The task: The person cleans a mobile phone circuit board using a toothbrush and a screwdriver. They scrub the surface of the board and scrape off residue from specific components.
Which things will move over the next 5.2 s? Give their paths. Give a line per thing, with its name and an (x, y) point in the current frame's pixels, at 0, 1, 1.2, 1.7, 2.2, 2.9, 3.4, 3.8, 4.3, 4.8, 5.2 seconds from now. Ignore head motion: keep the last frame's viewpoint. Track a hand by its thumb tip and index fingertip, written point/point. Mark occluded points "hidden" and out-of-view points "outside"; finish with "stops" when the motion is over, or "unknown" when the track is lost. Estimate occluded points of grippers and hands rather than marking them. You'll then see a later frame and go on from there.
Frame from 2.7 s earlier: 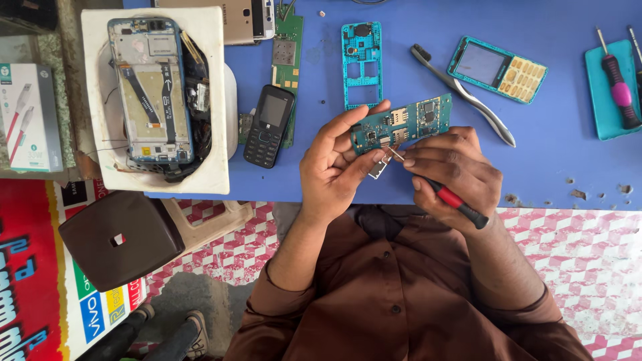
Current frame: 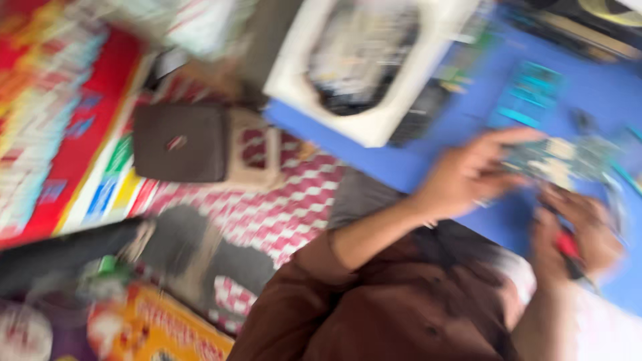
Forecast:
green phone circuit board with SIM slots: (557, 160) (584, 146) (589, 141) (598, 140) (591, 142) (611, 145) (626, 145) stops
red and black screwdriver: hidden (631, 250) outside (634, 253) (626, 255) (627, 250) (629, 245) (622, 237) stops
left hand: (517, 185)/(524, 139) (546, 166)/(563, 114) (552, 161)/(573, 111) (557, 161)/(580, 115) (548, 164)/(573, 122) (559, 172)/(573, 121) (571, 171)/(589, 115) (568, 166)/(588, 113) (569, 166)/(591, 115) (571, 166)/(590, 109) (570, 167)/(587, 110)

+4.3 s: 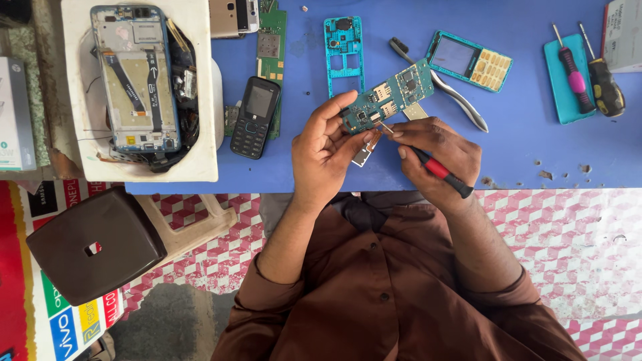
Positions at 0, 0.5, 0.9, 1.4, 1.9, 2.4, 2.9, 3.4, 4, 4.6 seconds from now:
left hand: (370, 133)/(352, 91) (369, 134)/(346, 87) (368, 135)/(346, 89) (366, 137)/(349, 97) (368, 139)/(352, 96) (371, 137)/(351, 92) (370, 136)/(350, 93) (371, 134)/(357, 99) (380, 134)/(365, 100) (374, 135)/(353, 93)
right hand: (397, 143)/(400, 135) (396, 148)/(403, 141) (396, 148)/(402, 141) (393, 154)/(400, 143) (391, 157)/(396, 140) (389, 158)/(395, 141) (396, 155)/(399, 140) (401, 154)/(404, 140) (404, 149)/(406, 139) (407, 150)/(407, 143)

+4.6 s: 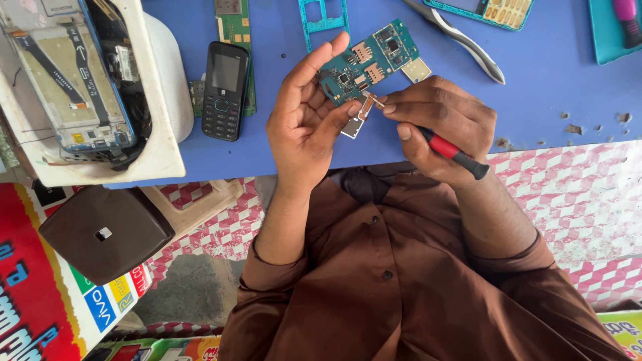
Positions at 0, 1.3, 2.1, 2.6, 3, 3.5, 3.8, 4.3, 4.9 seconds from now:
green phone circuit board with SIM slots: (367, 63) (370, 69) (370, 67) (368, 65) (364, 55) (366, 65) (368, 74) (359, 83) (350, 93)
red and black screwdriver: (434, 141) (429, 140) (417, 144) (415, 144) (428, 133) (437, 125) (487, 104) (444, 93) (424, 105)
left hand: (356, 104)/(326, 54) (349, 103)/(325, 60) (345, 97)/(328, 64) (345, 96)/(325, 63) (345, 94)/(315, 50) (340, 92)/(312, 51) (337, 93)/(312, 53) (327, 95)/(312, 59) (324, 92)/(315, 66)
right hand: (394, 120)/(394, 111) (383, 121)/(390, 109) (377, 118)/(376, 104) (375, 119)/(375, 105) (394, 111)/(400, 97) (408, 95)/(415, 81) (472, 83)/(475, 57) (398, 83)/(412, 73) (371, 106)/(388, 92)

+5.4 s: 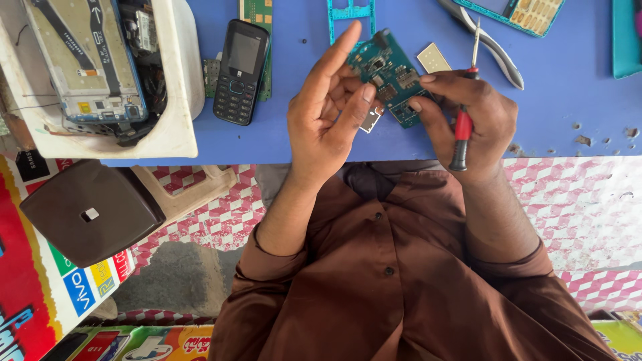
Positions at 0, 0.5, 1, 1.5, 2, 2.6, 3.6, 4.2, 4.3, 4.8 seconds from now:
green phone circuit board with SIM slots: (389, 78) (402, 74) (390, 72) (416, 89) (433, 70) (414, 99) stops
red and black screwdriver: (465, 105) (467, 100) (450, 113) (516, 115) (473, 116) (519, 58) (499, 69) (501, 69) (501, 72) (516, 84)
left hand: (370, 92)/(350, 37) (420, 139)/(353, 25) (413, 129)/(347, 19) (422, 140)/(392, 39) (419, 122)/(416, 54) (414, 139)/(422, 71) (403, 157)/(419, 64) (417, 157)/(442, 53) (417, 157)/(444, 50) (411, 161)/(410, 46)
right hand: (411, 98)/(435, 84) (436, 86)/(438, 78) (427, 99)/(425, 91) (497, 93)/(491, 75) (441, 100)/(443, 81) (561, 64)/(570, 30) (545, 83)/(558, 33) (543, 82)/(554, 35) (546, 84)/(559, 35) (561, 73)/(558, 40)

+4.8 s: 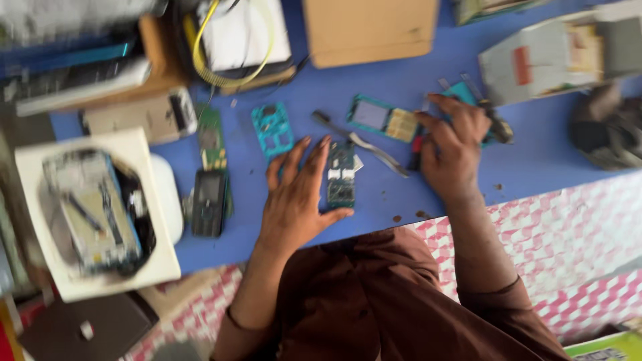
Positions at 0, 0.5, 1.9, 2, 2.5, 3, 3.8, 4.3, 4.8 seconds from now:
green phone circuit board with SIM slots: (341, 174) (341, 174) (340, 150) (342, 149) (351, 154) stops
red and black screwdriver: (418, 140) (432, 117) stops
grey and white toothbrush: (362, 143) (358, 125) (380, 207) (400, 197) (396, 198) (394, 205) (401, 217) (408, 213) (419, 187)
left hand: (350, 215)/(323, 142) (348, 207)/(320, 132) (338, 189)/(316, 127) (339, 189)/(317, 129) (346, 194)/(341, 135) (347, 189)/(341, 137) (345, 183)/(340, 141) unknown
right hand: (432, 137)/(420, 118) (369, 153)/(370, 132) (383, 210)/(369, 186) (392, 200)/(381, 179) (390, 197)/(385, 175) (392, 197)/(386, 177) (401, 206)/(394, 190) (406, 202)/(402, 193) (406, 188)/(400, 173)

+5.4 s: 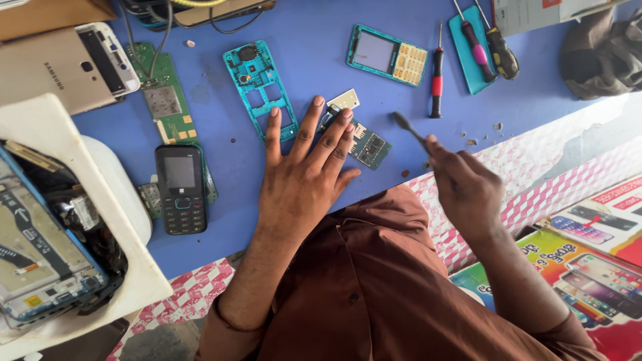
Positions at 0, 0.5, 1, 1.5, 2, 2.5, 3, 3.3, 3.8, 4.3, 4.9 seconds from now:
grey and white toothbrush: (433, 154) (403, 178) (426, 164) (412, 169) (424, 146) (406, 157) (420, 138) (413, 146) (423, 146) (414, 164) (416, 168)
left hand: (360, 174)/(349, 128) (358, 172)/(347, 124) (355, 172)/(345, 124) (349, 162)/(340, 152) (342, 163)/(336, 157) (341, 164)/(335, 158) (344, 164)/(339, 158) (344, 163)/(339, 158) (344, 161)/(339, 157) (346, 161)/(340, 156) (349, 166)/(342, 146)
right hand: (425, 165)/(419, 146) (417, 176)/(407, 159) (424, 171)/(416, 155) (418, 167)/(416, 151) (415, 152)/(414, 145) (404, 156)/(407, 148) (417, 145)/(418, 141) (419, 148)/(420, 144) (416, 152)/(417, 149) (416, 161)/(419, 160) (426, 162)/(429, 165)

